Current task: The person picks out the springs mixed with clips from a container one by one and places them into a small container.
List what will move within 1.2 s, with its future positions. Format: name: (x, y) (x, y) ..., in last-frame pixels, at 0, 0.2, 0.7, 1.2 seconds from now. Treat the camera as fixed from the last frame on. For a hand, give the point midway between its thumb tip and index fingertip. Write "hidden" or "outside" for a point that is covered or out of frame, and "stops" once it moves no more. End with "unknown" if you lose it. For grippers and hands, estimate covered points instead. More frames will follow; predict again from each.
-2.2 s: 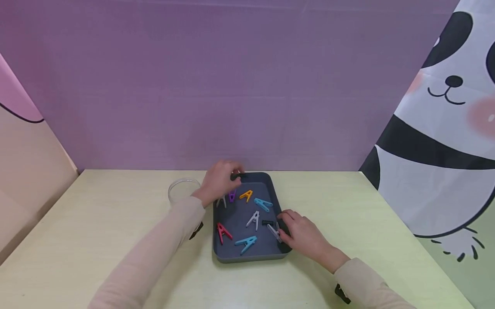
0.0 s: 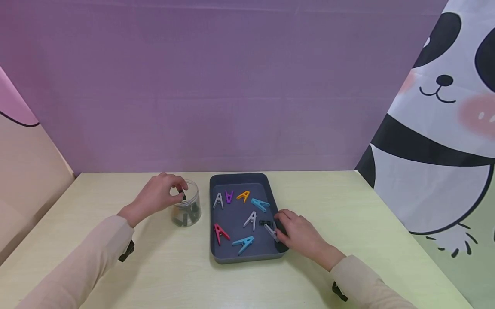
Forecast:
left hand: (196, 191) (197, 192) (200, 188) (215, 189)

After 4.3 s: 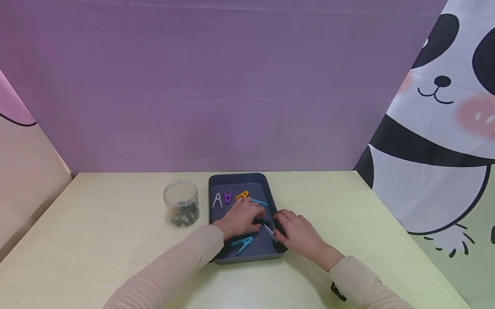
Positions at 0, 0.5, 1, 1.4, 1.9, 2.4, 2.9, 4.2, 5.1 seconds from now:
black coil spring: (263, 221) (263, 221) (261, 220) (257, 216) (247, 210) (233, 198) (214, 188) (182, 196) hidden
left hand: (271, 221) (271, 221) (270, 219) (267, 215) (256, 210) (242, 198) (223, 189) (196, 191) (188, 187)

